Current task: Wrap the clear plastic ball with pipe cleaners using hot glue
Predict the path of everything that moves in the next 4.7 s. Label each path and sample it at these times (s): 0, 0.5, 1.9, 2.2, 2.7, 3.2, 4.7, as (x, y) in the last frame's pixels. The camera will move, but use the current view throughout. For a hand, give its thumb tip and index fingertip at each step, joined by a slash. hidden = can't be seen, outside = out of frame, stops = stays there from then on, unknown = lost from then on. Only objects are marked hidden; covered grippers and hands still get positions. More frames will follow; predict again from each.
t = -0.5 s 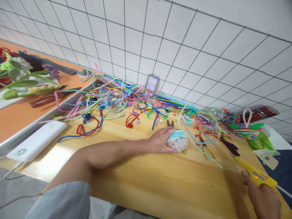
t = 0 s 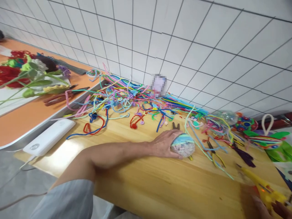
left hand: (182, 161)/(183, 133) (179, 136)/(181, 126) (180, 115)/(179, 107) (179, 115)/(180, 106) (178, 115)/(181, 105) (181, 115)/(186, 108) (179, 114)/(183, 108)

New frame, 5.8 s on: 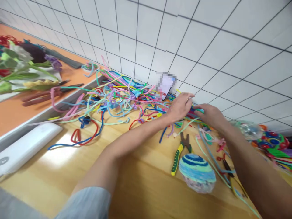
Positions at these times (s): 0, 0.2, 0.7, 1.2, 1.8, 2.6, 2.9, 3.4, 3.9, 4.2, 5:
left hand: (189, 98)/(194, 96) (168, 80)/(168, 77) (135, 100)/(138, 92) (138, 97)/(138, 91) (135, 98)/(136, 96) (133, 96)/(135, 86) (132, 95)/(135, 92) (139, 101)/(139, 95) (141, 104)/(142, 95) (142, 103)/(143, 95) (140, 101)/(139, 96)
right hand: (195, 110)/(191, 108) (198, 110)/(195, 108) (184, 106)/(181, 105) (170, 105)/(168, 105) (153, 91)/(152, 90) (142, 87)/(142, 84) (139, 89)/(136, 89) (135, 87)/(133, 88) (127, 89)/(128, 91) (128, 88)/(127, 90) (151, 65)/(151, 69)

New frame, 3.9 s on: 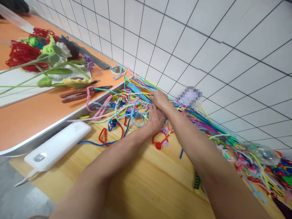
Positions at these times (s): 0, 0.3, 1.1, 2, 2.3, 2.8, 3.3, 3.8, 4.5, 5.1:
clear plastic ball wrapped in blue pipe cleaners: (219, 192) (219, 192) (219, 192) (219, 192) (219, 192) (221, 193) (219, 189) (216, 183) (219, 187) (219, 187)
yellow pipe cleaner: hidden hidden (170, 87) (262, 132) (261, 195) outside outside stops
yellow pipe cleaner: hidden hidden (171, 89) outside outside outside outside stops
right hand: (151, 97)/(150, 98) (151, 96)/(149, 97) (197, 85)/(195, 88) outside outside outside outside outside (257, 215)/(262, 214) (260, 217)/(265, 218)

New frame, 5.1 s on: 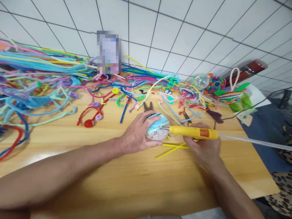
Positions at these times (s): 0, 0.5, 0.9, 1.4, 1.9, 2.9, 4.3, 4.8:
yellow hot glue gun: (194, 133) (193, 134) (194, 133) (195, 134) (195, 132) (194, 132) (193, 132) (247, 127)
right hand: (186, 131)/(188, 130) (185, 133)/(187, 131) (187, 132)/(189, 132) (187, 133)/(188, 132) (188, 132)/(190, 131) (185, 132)/(188, 131) (185, 132)/(187, 130) (224, 126)/(227, 129)

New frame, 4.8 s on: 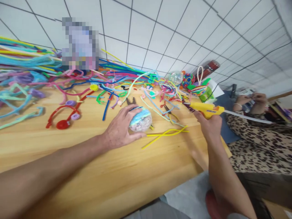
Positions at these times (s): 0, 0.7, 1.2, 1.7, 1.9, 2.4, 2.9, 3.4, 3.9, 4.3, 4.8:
yellow hot glue gun: (207, 109) (198, 122) stops
yellow pipe cleaner: (168, 135) (168, 135) (168, 136) (157, 118) (156, 116) (155, 116) (155, 117) (156, 119) (157, 121) (157, 119) (169, 115)
left hand: (143, 133)/(142, 110) (143, 131)/(143, 110) (144, 133)/(143, 111) (144, 132)/(143, 112) (144, 131)/(143, 112) (144, 132)/(143, 112) (145, 134)/(144, 113) (144, 133)/(144, 114) stops
right hand: (195, 112)/(197, 115) (196, 135)/(201, 132) (152, 142)/(151, 146) (151, 120)/(152, 121) (149, 118)/(152, 120) (149, 119)/(151, 121) (150, 119)/(151, 122) (149, 121)/(151, 122) (148, 122)/(151, 124) (150, 122)/(151, 123) (150, 124)/(149, 126)

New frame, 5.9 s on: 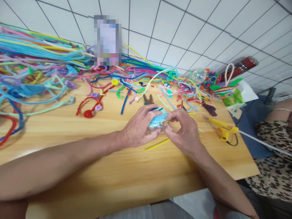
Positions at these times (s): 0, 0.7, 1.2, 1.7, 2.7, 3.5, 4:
yellow pipe cleaner: (190, 114) (189, 110) (189, 110) (189, 110) (187, 109) (177, 104) (178, 104)
right hand: (167, 122)/(168, 123) (167, 122)/(167, 120) (167, 122)/(166, 119) (166, 122)/(167, 119) (166, 123)/(167, 117) (165, 123)/(166, 116) (166, 122)/(166, 114)

